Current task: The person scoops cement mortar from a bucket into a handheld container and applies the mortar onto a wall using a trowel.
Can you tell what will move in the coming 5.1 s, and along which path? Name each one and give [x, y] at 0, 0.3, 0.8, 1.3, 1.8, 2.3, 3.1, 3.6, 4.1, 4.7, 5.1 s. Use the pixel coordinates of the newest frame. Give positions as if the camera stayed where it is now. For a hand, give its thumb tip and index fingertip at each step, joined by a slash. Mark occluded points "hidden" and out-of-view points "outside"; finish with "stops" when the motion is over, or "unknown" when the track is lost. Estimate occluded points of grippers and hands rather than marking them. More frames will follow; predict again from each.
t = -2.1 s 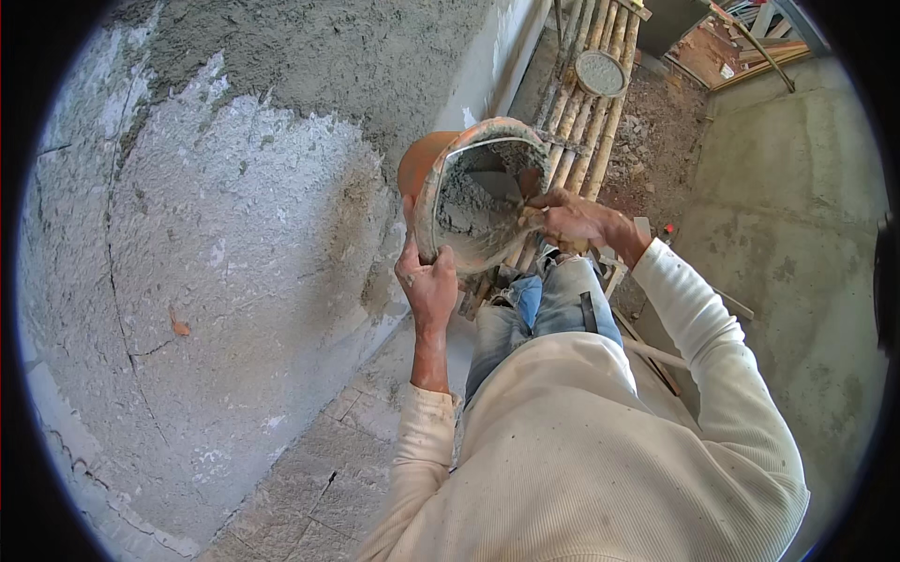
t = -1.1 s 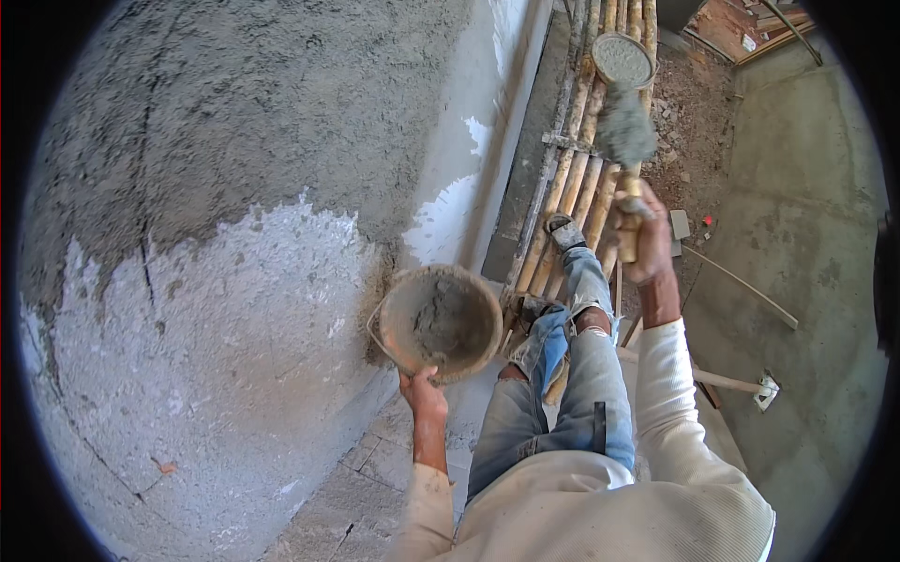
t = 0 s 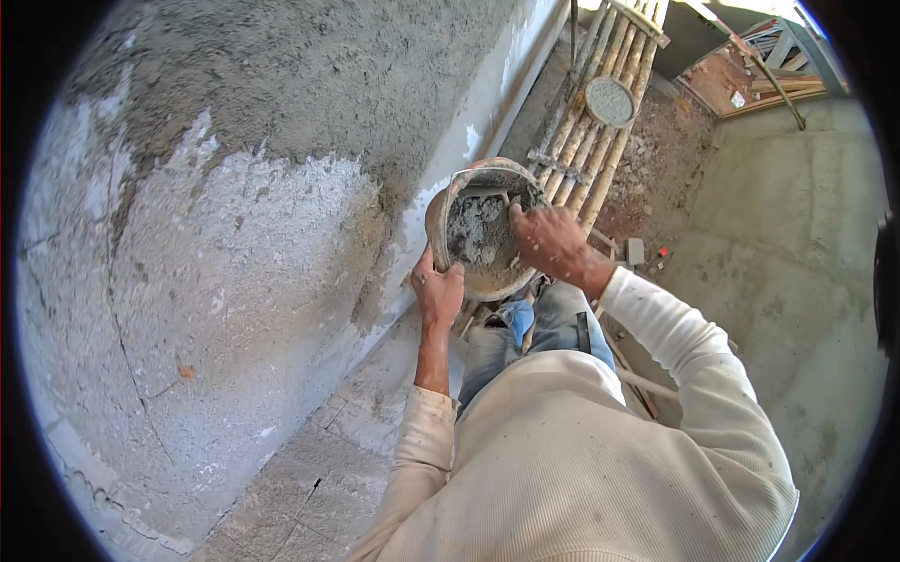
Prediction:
orange plastic bucket: [485, 229] [490, 206] [457, 210] [460, 227] [477, 226] [431, 271] [475, 246] [504, 193] [489, 228] [475, 231] [432, 248]
wooden-handled steel trowel: [503, 201] [516, 196] [486, 207] [476, 270] [501, 263] [642, 129] [508, 243] [514, 211] [530, 246] [483, 281] [615, 171]
left hand: [453, 263]/[447, 240] [447, 249]/[442, 222] [423, 262]/[407, 223] [419, 291]/[410, 262] [458, 278]/[438, 249] [419, 309]/[400, 293] [458, 284]/[445, 267] [463, 238]/[454, 201] [438, 289]/[415, 233] [450, 291]/[433, 262] [416, 293]/[398, 274]
right hand: [519, 248]/[522, 233] [536, 231]/[540, 226] [503, 245]/[509, 237] [499, 276]/[478, 279] [514, 271]/[499, 280] [639, 152]/[632, 143] [519, 266]/[517, 257] [542, 245]/[540, 230] [542, 267]/[534, 268] [493, 295]/[482, 295] [618, 203]/[607, 188]

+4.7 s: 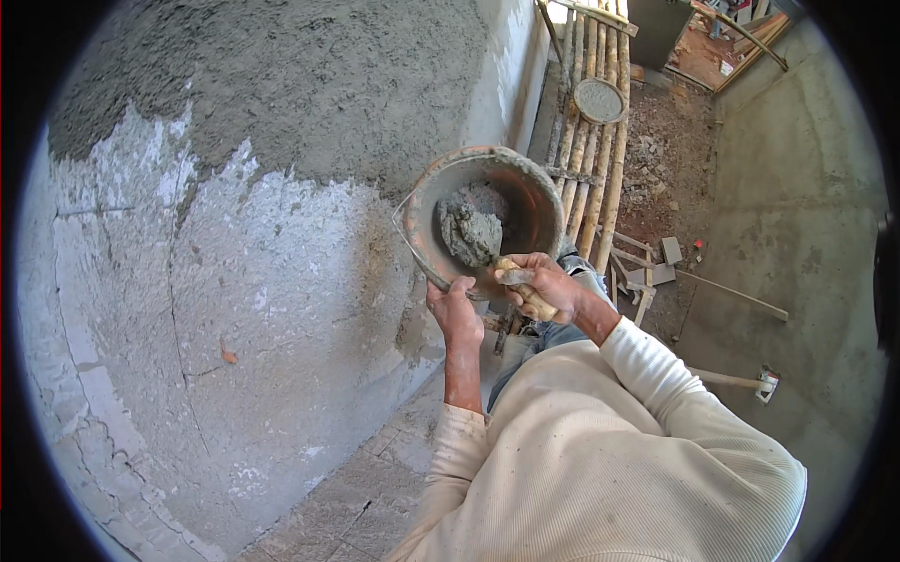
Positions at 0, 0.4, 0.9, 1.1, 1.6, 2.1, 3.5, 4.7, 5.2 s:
orange plastic bucket: [481, 222] [456, 258] [445, 332] [461, 302] [489, 200] [458, 169] [497, 91] [436, 328] [457, 356]
wooden-handled steel trowel: [492, 260] [589, 140] [456, 81] [482, 275] [494, 186] [514, 155] [521, 48] [651, 47] [441, 125]
left hand: [468, 279]/[450, 257] [446, 299]/[428, 286] [449, 371]/[425, 364] [463, 340]/[444, 332] [456, 245]/[448, 221] [431, 212]/[417, 189] [470, 147]/[434, 104] [437, 363]/[422, 356] [469, 390]/[461, 385]
right hand: [503, 271]/[495, 274] [599, 166]/[587, 157] [476, 117]/[478, 123] [503, 281]/[493, 275] [533, 227]/[524, 216] [555, 204]/[549, 188] [551, 106]/[558, 88] [636, 66]/[631, 61] [446, 160]/[443, 150]

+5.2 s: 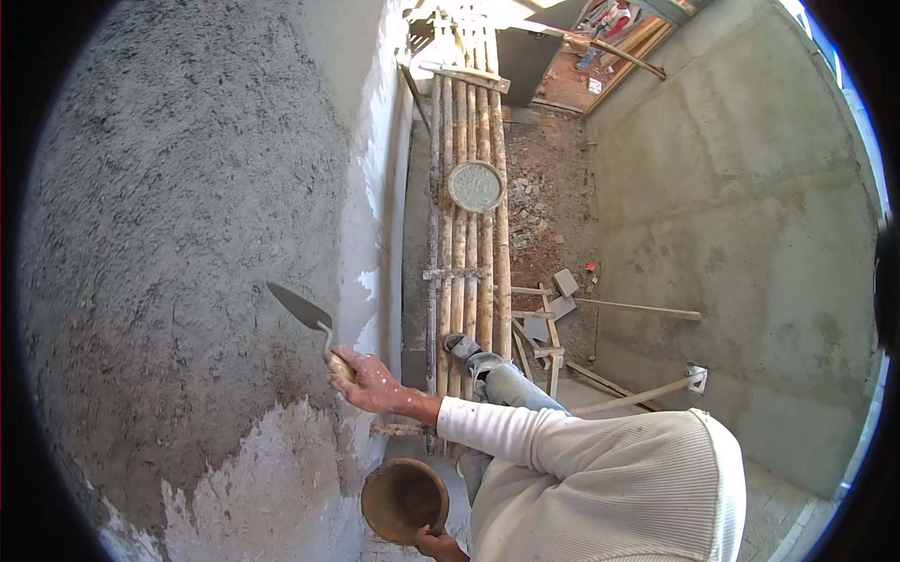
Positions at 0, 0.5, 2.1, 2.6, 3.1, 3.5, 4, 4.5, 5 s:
orange plastic bucket: [405, 500] [410, 480] [411, 531] [419, 510] [422, 510] [413, 501] [418, 505] [451, 390] [571, 309]
wooden-handled steel trowel: [321, 326] [366, 238] [444, 300] [348, 262] [331, 314] [363, 370] [345, 267] [605, 404] [592, 441]
left hand: [428, 525]/[420, 522] [430, 513]/[411, 510] [428, 556]/[411, 555] [435, 539]/[421, 536] [438, 538]/[423, 536] [425, 530]/[407, 526] [432, 533]/[414, 529] [443, 422]/[432, 413] [458, 549]/[556, 479]
right hand: [339, 372]/[332, 355] [359, 267]/[360, 267] [413, 308]/[411, 314] [338, 289]/[342, 288] [332, 345]/[328, 341] [375, 388]/[368, 387] [344, 300]/[347, 301] [594, 417]/[596, 416] [582, 453]/[584, 455]

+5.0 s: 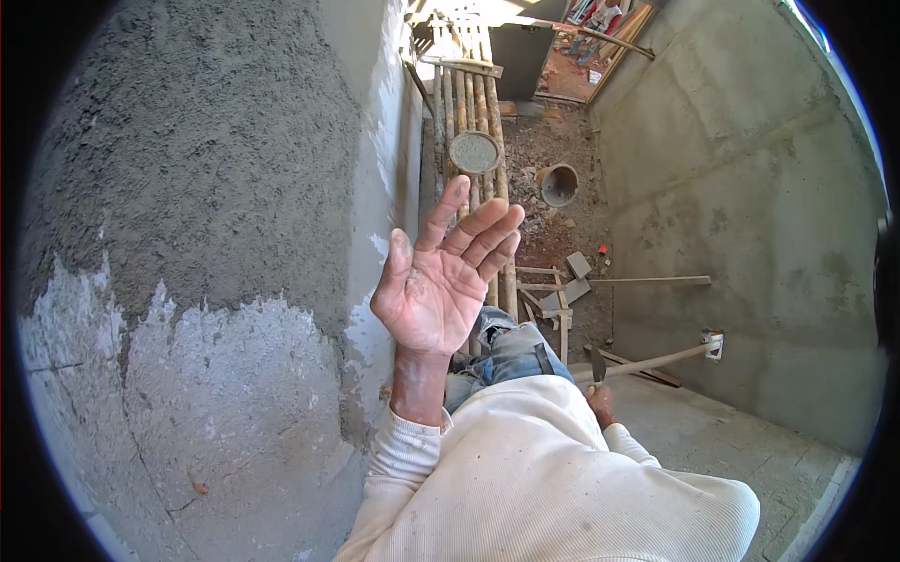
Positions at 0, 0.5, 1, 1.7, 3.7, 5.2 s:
wooden-handled steel trowel: [598, 377] [602, 360] [606, 345] [601, 339] [536, 225] [469, 179]
left hand: [380, 234]/[465, 172] outside/[175, 518] outside/[183, 518] outside/[203, 548] [434, 388]/[433, 398] [482, 369]/[483, 402]
right hand: [589, 390]/[591, 393] [592, 344]/[600, 340] [599, 352]/[601, 346] [598, 351]/[601, 349] [539, 251]/[546, 254] [461, 196]/[464, 197]

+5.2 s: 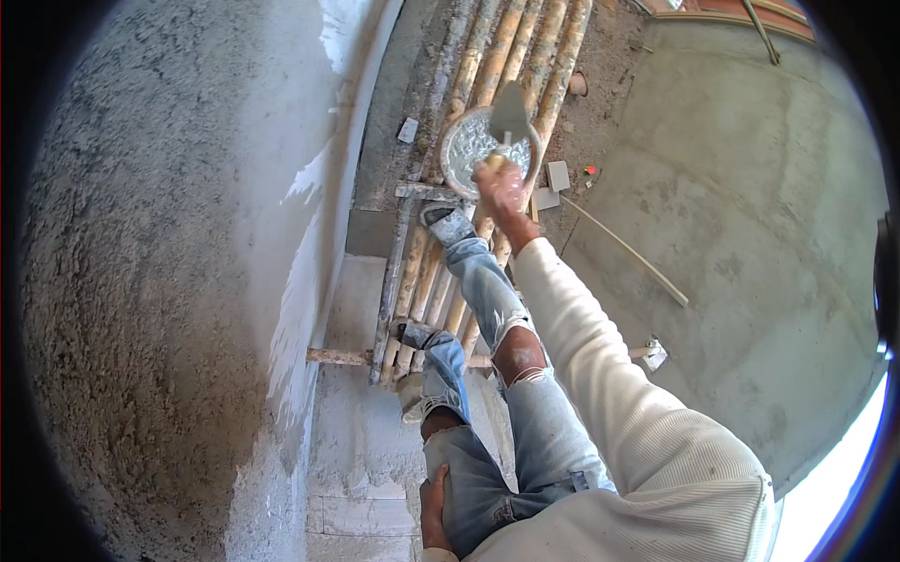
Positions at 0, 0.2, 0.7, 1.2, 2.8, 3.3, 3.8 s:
wooden-handled steel trowel: [506, 135] [477, 160] [504, 166] [526, 193] [478, 301] [527, 180] [535, 196]
left hand: [447, 466]/[439, 478] [440, 459]/[431, 473] [418, 455]/[416, 464] [403, 450]/[393, 452] unknown
right hand: [477, 166]/[481, 166] [487, 203]/[490, 194] [505, 184]/[510, 190] [526, 214]/[528, 212] [476, 318]/[481, 296] [525, 204]/[528, 207] [525, 200]/[530, 222]

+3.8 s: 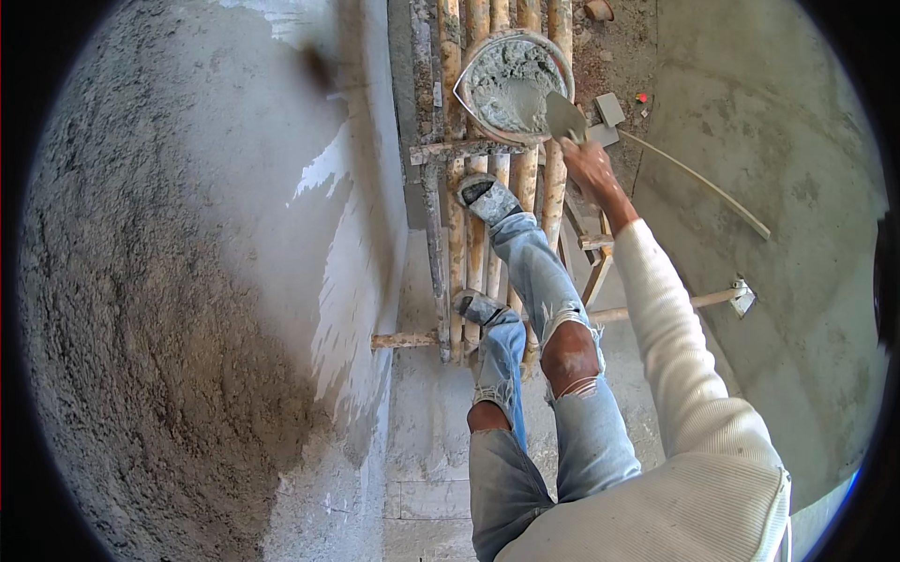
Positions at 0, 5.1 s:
wooden-handled steel trowel: [570, 128] [473, 385]
right hand: [557, 134]/[572, 161] [486, 415]/[485, 409]

